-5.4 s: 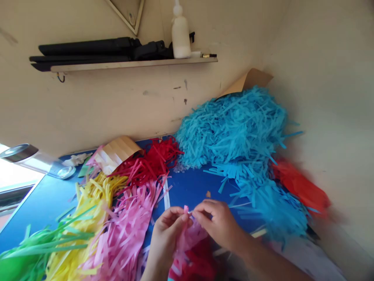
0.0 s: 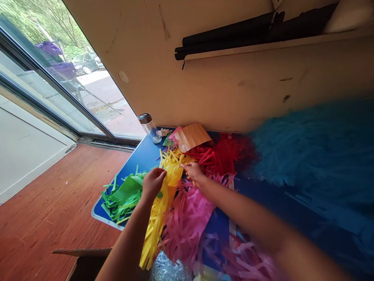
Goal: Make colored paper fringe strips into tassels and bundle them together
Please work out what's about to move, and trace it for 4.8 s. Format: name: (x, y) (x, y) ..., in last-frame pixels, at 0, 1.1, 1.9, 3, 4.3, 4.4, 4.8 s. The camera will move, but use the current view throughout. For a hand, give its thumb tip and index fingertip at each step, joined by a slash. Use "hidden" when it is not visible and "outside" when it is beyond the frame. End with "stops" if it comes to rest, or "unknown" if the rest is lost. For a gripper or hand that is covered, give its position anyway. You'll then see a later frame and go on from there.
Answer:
yellow fringed paper sheet: (167, 189) (161, 193) (152, 191) (302, 202) (275, 203) (276, 204) (287, 205)
left hand: (166, 171)/(166, 173) (163, 168)/(162, 172) (125, 164)/(122, 164) (257, 211)/(267, 210) (246, 197)/(243, 200) (246, 197)/(242, 199) (250, 198)/(250, 196)
right hand: (180, 162)/(181, 166) (169, 196)/(166, 189) (166, 204)/(169, 191) unknown

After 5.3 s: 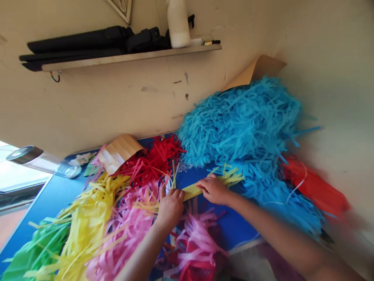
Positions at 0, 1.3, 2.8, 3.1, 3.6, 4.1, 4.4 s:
left hand: (181, 201)/(186, 197) (179, 199)/(180, 201) (180, 191)/(178, 198) (179, 191)/(178, 193) (184, 197)/(186, 196) (176, 196)/(180, 197) (177, 194)/(176, 196)
right hand: (202, 191)/(196, 188) (199, 194)/(197, 190) (194, 186)/(198, 187) (197, 183)/(202, 185) (196, 189)/(197, 191) (197, 188)/(198, 188) (198, 186)/(200, 186)

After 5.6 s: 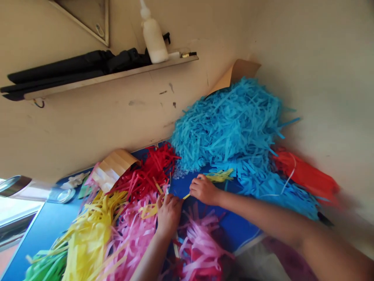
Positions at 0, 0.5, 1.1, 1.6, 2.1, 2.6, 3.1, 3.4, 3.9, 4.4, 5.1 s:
yellow fringed paper sheet: (186, 196) (189, 195) (187, 195) (185, 197) (196, 245) (180, 260) (175, 256) (181, 256) (189, 270) (188, 271) (192, 227)
left hand: (179, 202)/(185, 200) (179, 199)/(179, 202) (183, 201)/(188, 198) (175, 199)/(179, 199) (171, 222)/(176, 220) (162, 237)/(166, 235) (167, 217)/(171, 221) (180, 216)/(181, 216) (192, 221)/(196, 222) (198, 228)/(199, 225) (202, 226)/(205, 226)
right hand: (190, 192)/(192, 195) (197, 187)/(199, 188) (191, 192)/(193, 195) (179, 191)/(182, 197) (173, 220)/(180, 213) (174, 199)/(175, 198) (183, 181)/(181, 182) (186, 212)/(184, 213) (200, 217)/(196, 216) (200, 220)/(202, 225) (205, 221)/(204, 226)

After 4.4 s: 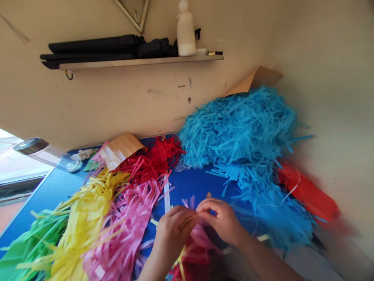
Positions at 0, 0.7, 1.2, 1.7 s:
yellow fringed paper sheet: (180, 254) (189, 216) (201, 224) (215, 235)
white string: (295, 187) (295, 187) (276, 199) (243, 172)
right hand: (198, 211)/(199, 217) (203, 214)/(201, 217) (302, 165)/(299, 169) (225, 200)/(222, 204)

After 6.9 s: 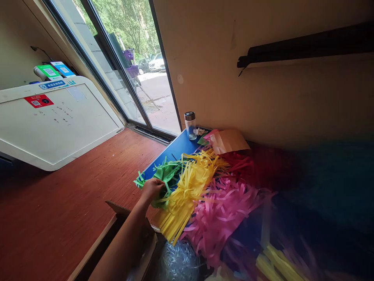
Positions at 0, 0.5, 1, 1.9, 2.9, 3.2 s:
green fringed paper sheet: (164, 176) (165, 179) (165, 180) (147, 164) (262, 180) (292, 199)
left hand: (165, 183)/(163, 182) (168, 179)/(166, 181) (168, 178)/(167, 182) (131, 132)/(132, 134) (266, 183)/(267, 185) (314, 210)/(319, 211)

